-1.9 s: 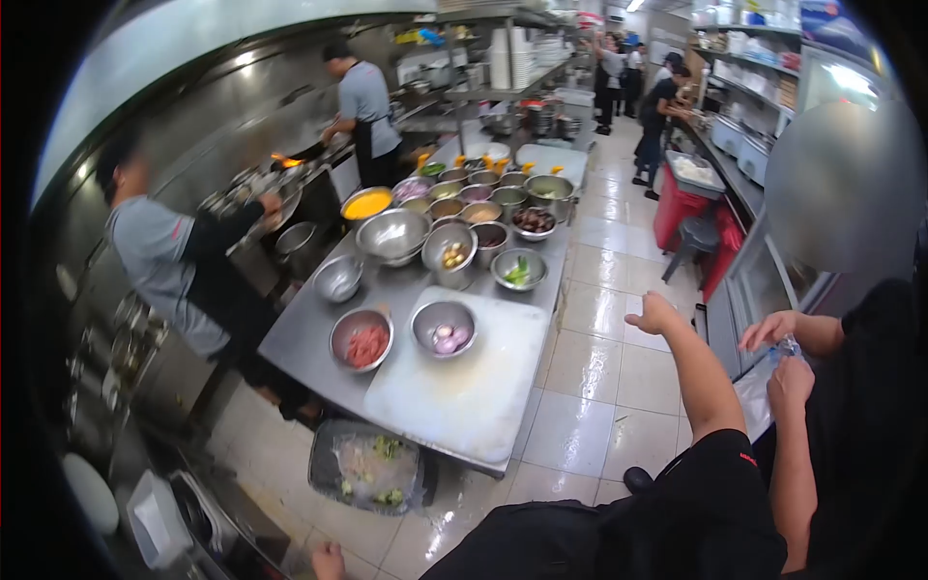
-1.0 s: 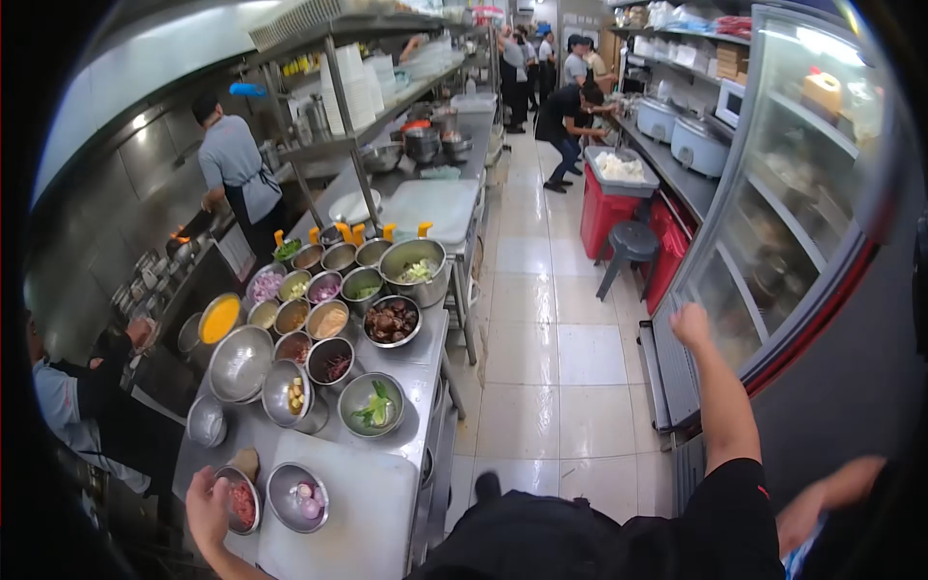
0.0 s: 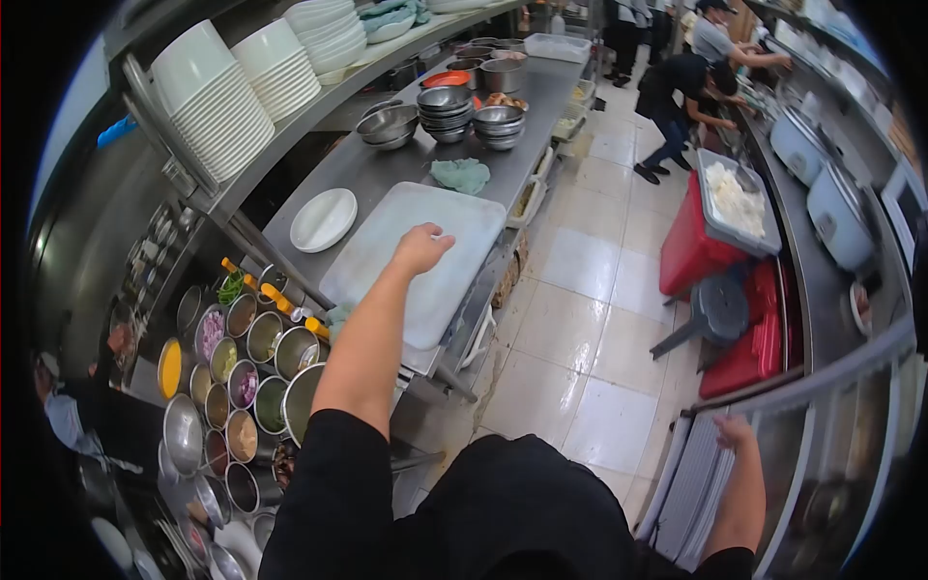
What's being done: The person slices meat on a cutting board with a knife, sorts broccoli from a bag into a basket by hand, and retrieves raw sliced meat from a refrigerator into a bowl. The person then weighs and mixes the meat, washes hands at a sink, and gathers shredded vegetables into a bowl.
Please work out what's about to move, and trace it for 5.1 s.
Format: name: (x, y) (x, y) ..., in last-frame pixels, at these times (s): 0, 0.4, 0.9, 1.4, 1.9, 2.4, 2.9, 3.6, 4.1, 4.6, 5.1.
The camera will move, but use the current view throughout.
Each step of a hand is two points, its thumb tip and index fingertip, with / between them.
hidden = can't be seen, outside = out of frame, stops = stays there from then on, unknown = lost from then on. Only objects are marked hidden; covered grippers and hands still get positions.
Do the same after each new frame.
green cleaning cloth: (461, 175) (462, 172) (406, 170) (506, 170) (577, 116) (468, 141) (464, 173) stops
left hand: (449, 240)/(436, 233) (473, 169)/(456, 170) (419, 160)/(404, 161) (529, 177)/(511, 163) (581, 116)/(579, 115) (476, 144)/(461, 138) (552, 221)/(542, 225) (501, 261)/(491, 265) (545, 276)/(531, 280) (515, 130)/(504, 134) (489, 107)/(481, 109)
right hand: (715, 417)/(719, 421) (657, 224)/(662, 216) (715, 267)/(723, 270) (606, 188)/(604, 187) (673, 258)/(679, 262) (617, 216)/(614, 215) (557, 239)/(554, 239) (546, 234)/(543, 233) (556, 255)/(557, 254) (600, 236)/(601, 236) (593, 218)/(591, 219)

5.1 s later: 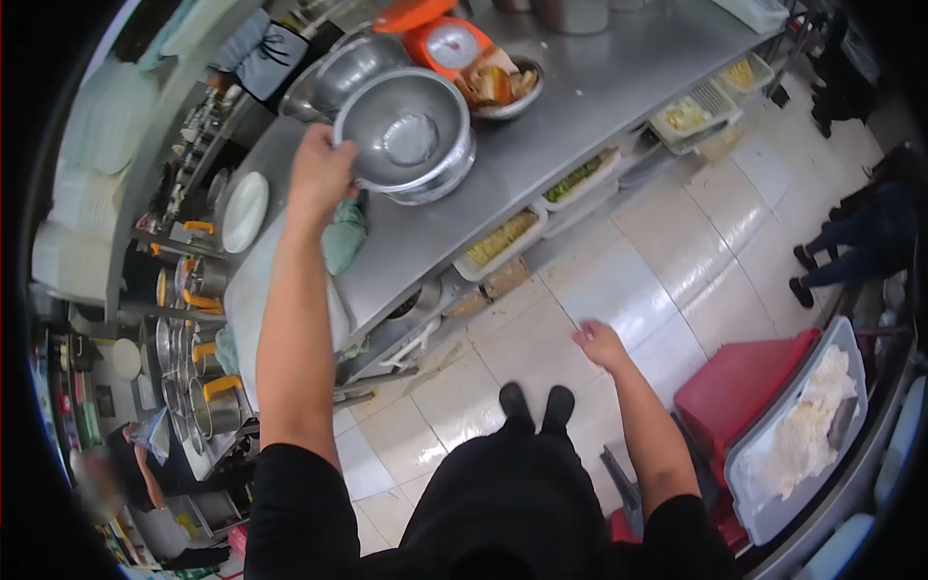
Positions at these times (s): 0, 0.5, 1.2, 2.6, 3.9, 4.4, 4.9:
small steel mixing bowl: (403, 129) (478, 368) (475, 318) (510, 263) (458, 357) (304, 377) (220, 326)
small steel mixing bowl: (432, 177) (432, 177) (432, 177) (432, 177) (432, 177) (432, 177) (431, 132)
white plastic basket of shredded cabbage: (500, 241) (497, 248) (488, 271) stops
portion of shredded vegetables: hidden hidden (506, 241) (504, 266) (461, 362) (320, 371) (230, 322)
left hand: (351, 144)/(346, 140) (455, 385)/(463, 372) (472, 349)/(475, 343) (484, 274)/(485, 272) (450, 386)/(441, 371) (304, 409)/(304, 396) (227, 339)/(236, 341)
right hand: (573, 337)/(585, 325) (474, 255)/(475, 238) (495, 269)/(493, 256) (580, 181)/(580, 173) (476, 256)/(474, 242) (472, 214)/(472, 195) (448, 153)/(450, 141)

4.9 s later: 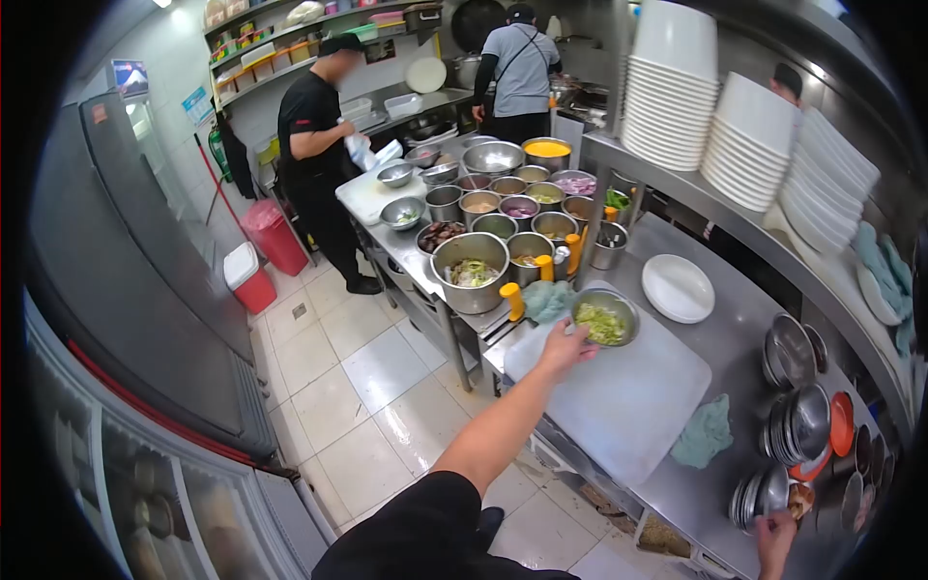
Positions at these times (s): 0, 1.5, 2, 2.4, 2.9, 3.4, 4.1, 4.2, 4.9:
small steel mixing bowl: (770, 496) (612, 306) stops
steel pot with meat scraps: hidden hidden hidden hidden (603, 499) (627, 562) (716, 483) stops
round orange lid: hidden hidden (688, 494) hidden hidden hidden (607, 493) (599, 500) (645, 417)
translucent plastic tub of yellow-brown food: hidden hidden hidden hidden hidden hidden (594, 499) (587, 507) (615, 436)
left hand: (587, 326)/(572, 319) (569, 536)/(566, 526) (613, 491)/(620, 478) (658, 429)/(658, 417) (647, 424)/(645, 416) (601, 442)/(601, 441) (586, 484)/(585, 479) (573, 496)/(572, 488) (603, 438)/(596, 399)
right hand: (761, 523)/(768, 522) (700, 485)/(710, 468) (635, 541)/(638, 537) (635, 527)/(649, 523) (607, 515)/(607, 513) outside (618, 509)/(627, 510) (615, 495)/(617, 492) (648, 360)/(658, 366)

